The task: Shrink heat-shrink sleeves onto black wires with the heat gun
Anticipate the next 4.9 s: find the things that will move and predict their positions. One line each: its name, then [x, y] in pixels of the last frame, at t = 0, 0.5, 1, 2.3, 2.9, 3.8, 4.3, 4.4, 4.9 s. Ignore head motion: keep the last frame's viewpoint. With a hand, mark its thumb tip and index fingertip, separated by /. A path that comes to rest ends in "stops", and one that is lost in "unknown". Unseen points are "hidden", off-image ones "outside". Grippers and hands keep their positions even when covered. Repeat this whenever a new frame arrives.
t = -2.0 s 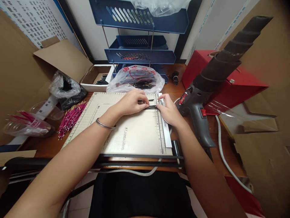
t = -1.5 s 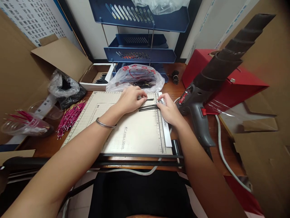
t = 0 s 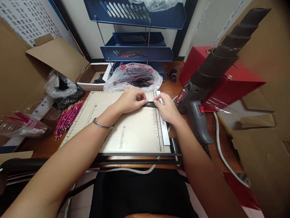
right hand: [155, 101]/[155, 102] [155, 102]/[155, 101] [155, 105]/[153, 100] [152, 102]/[155, 94] [154, 101]/[155, 93] [150, 101]/[155, 92] [155, 100]/[157, 92] [153, 101]/[156, 92] [156, 98]/[158, 94]

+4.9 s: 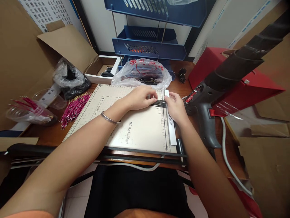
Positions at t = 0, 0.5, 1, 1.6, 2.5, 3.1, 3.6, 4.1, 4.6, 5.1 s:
left hand: [155, 100]/[156, 101] [157, 106]/[155, 102] [155, 103]/[155, 102] [155, 105]/[155, 102] [156, 105]/[155, 102] [156, 105]/[156, 102] [155, 99]/[154, 101] [153, 100]/[153, 102] [152, 103]/[153, 105] [154, 101]/[153, 103]
right hand: [164, 97]/[166, 93] [164, 101]/[165, 92] [164, 106]/[163, 90] [160, 104]/[163, 91] [161, 105]/[161, 92] [161, 98]/[164, 90] [163, 98]/[164, 90] [163, 99]/[165, 91] [161, 103]/[165, 91] [162, 101]/[164, 91]

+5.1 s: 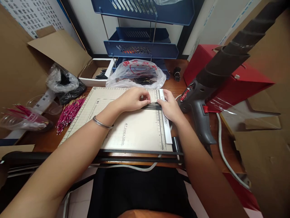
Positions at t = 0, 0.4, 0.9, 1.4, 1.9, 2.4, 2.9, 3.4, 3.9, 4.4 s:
right hand: [158, 100]/[159, 90] [158, 99]/[160, 91] [156, 104]/[155, 98] [156, 101]/[156, 101] [156, 103]/[156, 104] [156, 100]/[156, 100] [157, 95]/[155, 96] [155, 98]/[153, 97] stops

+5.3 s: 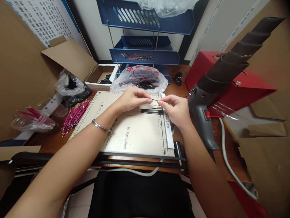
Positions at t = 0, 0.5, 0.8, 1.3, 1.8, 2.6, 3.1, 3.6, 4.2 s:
thin black wire: [155, 100] [156, 99] [156, 98] [151, 101] [152, 105] stops
left hand: [155, 101]/[151, 103] [157, 99]/[150, 103] [157, 97]/[147, 103] [149, 91]/[146, 98] [147, 99]/[146, 102] [148, 101]/[145, 104] [149, 99]/[146, 102] [153, 106]/[152, 105] [153, 101]/[151, 103]
right hand: [157, 101]/[157, 102] [159, 101]/[160, 102] [161, 101]/[162, 101] [158, 102]/[158, 102] [160, 103]/[158, 101] [159, 108]/[158, 107] [158, 108]/[158, 108] [158, 104]/[158, 106] [156, 104]/[154, 103]

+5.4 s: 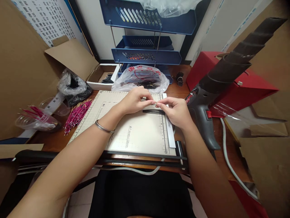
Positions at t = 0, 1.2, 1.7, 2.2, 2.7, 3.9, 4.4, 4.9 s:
left hand: [156, 102]/[152, 105] [156, 102]/[153, 105] [155, 100]/[150, 103] [155, 100]/[150, 102] [152, 97]/[148, 101] [149, 101]/[149, 98] [146, 102]/[147, 103] [148, 105]/[147, 105]
right hand: [157, 103]/[155, 105] [157, 104]/[156, 107] [158, 102]/[160, 104] [160, 102]/[161, 104] [158, 106]/[156, 106] [161, 103]/[160, 103] [158, 106]/[158, 107] [161, 105]/[160, 104]

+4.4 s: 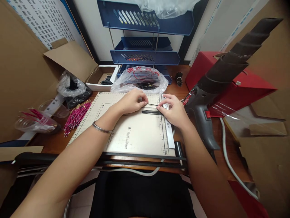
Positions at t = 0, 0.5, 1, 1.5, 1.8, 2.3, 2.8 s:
left hand: [145, 103]/[147, 104] [147, 106]/[147, 106] [147, 104]/[148, 106] [151, 99]/[149, 103] [153, 103]/[153, 103] [155, 100]/[153, 103] [156, 101]/[148, 105]
right hand: [157, 107]/[157, 107] [160, 105]/[159, 105] [160, 108]/[158, 109] [158, 107]/[158, 108] [162, 100]/[162, 101] [158, 102]/[158, 104] [156, 103]/[156, 106]

